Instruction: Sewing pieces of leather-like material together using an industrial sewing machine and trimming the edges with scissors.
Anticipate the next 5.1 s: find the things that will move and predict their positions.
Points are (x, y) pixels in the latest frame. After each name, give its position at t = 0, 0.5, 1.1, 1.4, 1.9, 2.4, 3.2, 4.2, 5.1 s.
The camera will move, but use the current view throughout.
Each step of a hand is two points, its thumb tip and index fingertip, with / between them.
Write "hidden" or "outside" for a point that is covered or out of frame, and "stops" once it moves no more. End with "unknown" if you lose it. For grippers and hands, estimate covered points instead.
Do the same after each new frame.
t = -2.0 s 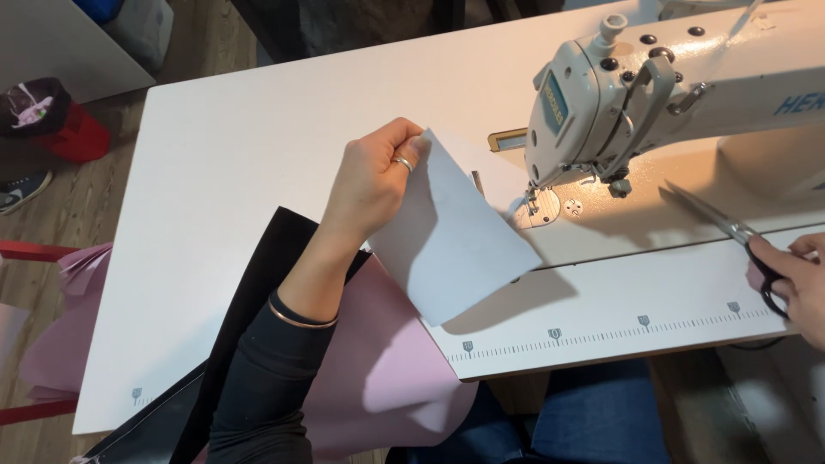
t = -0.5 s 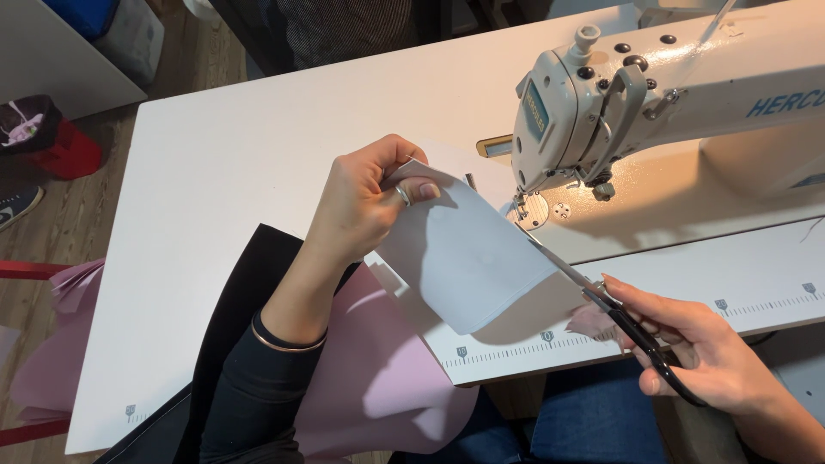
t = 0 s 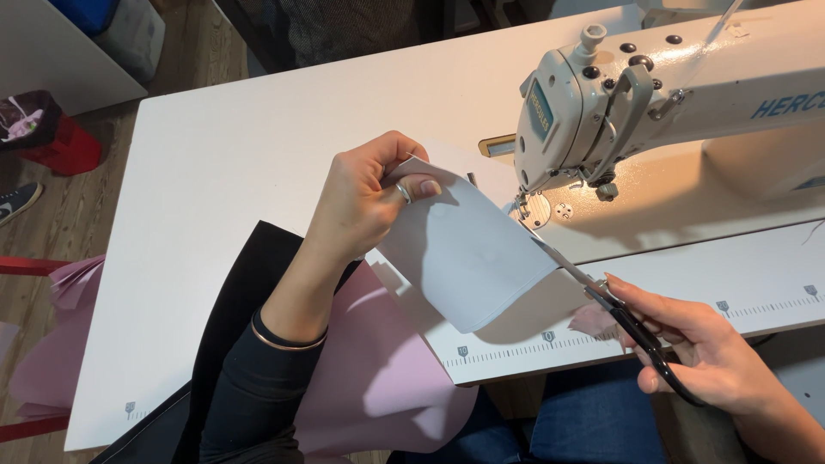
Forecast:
black-handled scissors: (603, 298) (602, 297) (718, 255) (785, 231) stops
white leather-like panel with eyelets: (469, 249) (469, 250) (453, 242) (429, 202) (380, 184) (374, 183) (310, 314) (431, 321) (291, 457)
left hand: (442, 185)/(430, 172) (440, 188)/(431, 175) (424, 177)/(413, 165) (363, 132)/(377, 143) (280, 94)/(303, 121) (281, 107)/(299, 121) (157, 119)/(234, 168) (273, 219)/(206, 154) (211, 305)/(236, 322)
right hand: (636, 385)/(610, 287) (635, 378)/(608, 287) (758, 318)/(731, 253) (706, 287)/(680, 234) (594, 394)/(576, 325) (749, 340)/(767, 295) (436, 389)/(443, 324) (402, 394)/(357, 362) (370, 297)/(367, 278)

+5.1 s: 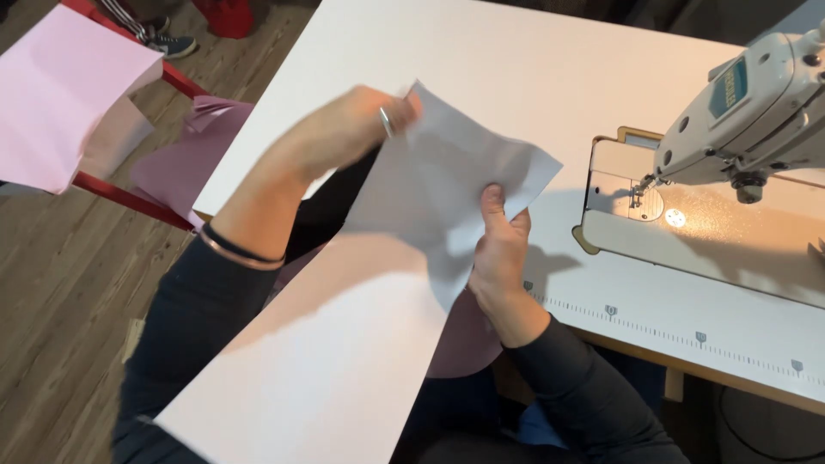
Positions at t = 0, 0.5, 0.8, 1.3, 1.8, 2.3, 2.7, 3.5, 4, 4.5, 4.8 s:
white leather-like panel with eyelets: (374, 277) (314, 170) (418, 143) (500, 238) (523, 228) (530, 228) (528, 228) (524, 230) (527, 237) (537, 242) (513, 262)
pink and black bag piece with printed logo: (458, 342) (354, 261) (231, 245) (351, 233) (353, 234) (360, 229) (361, 231) (349, 235) (350, 240) (363, 234) (344, 218)
left hand: (417, 101)/(396, 145) (343, 70)/(346, 91) (634, 154)/(617, 154) (620, 215)/(607, 217) (641, 197)/(636, 195) (652, 197)/(659, 204) (654, 203)/(662, 206) (652, 203)/(651, 202) (649, 205)/(655, 202) (674, 208)/(677, 207) (638, 217)/(638, 225)
right hand: (495, 193)/(491, 184) (404, 291)/(388, 270) (431, 358)/(401, 326) (695, 311)/(679, 298) (649, 261)/(661, 242) (680, 255)/(677, 241) (671, 254)/(692, 241) (624, 288)/(634, 311) (630, 288)/(641, 316) (639, 291)/(664, 275) (636, 300)/(635, 265)

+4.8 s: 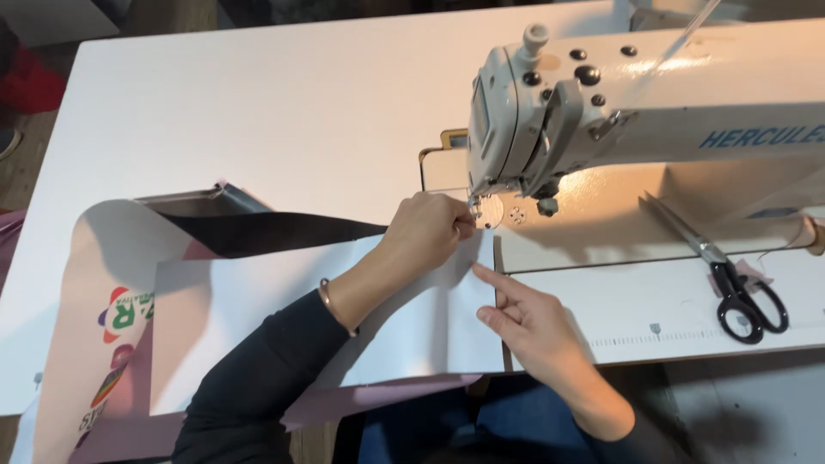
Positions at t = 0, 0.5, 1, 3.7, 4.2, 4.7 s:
white leather-like panel with eyelets: (355, 329) (350, 330) (350, 323) (358, 316) (362, 318) (368, 314)
pink and black bag piece with printed logo: (135, 380) (136, 375) (144, 360) (149, 364) (149, 365) (160, 364)
right hand: (482, 318)/(475, 275) (513, 242)/(534, 202) (492, 286)/(478, 258) unknown

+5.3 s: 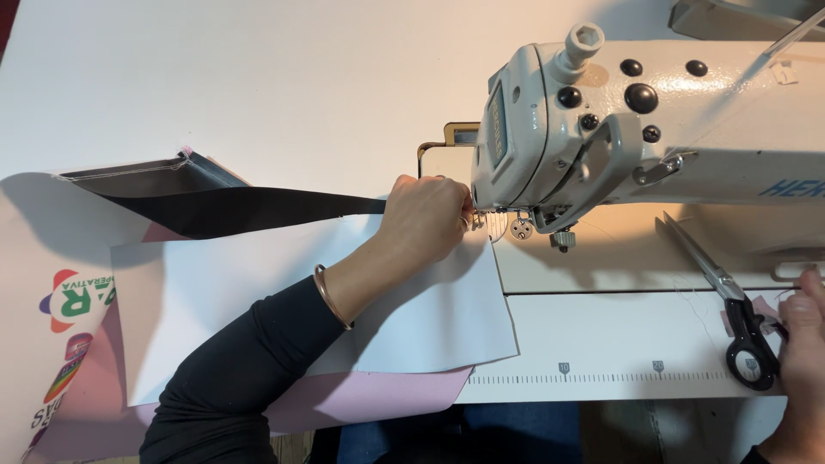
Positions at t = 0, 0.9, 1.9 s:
white leather-like panel with eyelets: (351, 316) (312, 313) (328, 380)
pink and black bag piece with printed logo: (106, 367) (86, 436) outside
left hand: (456, 210)/(461, 221) (462, 354)/(505, 289) (467, 447)/(485, 402)
right hand: (805, 304)/(809, 281) outside/(807, 393) (483, 435)/(454, 397)

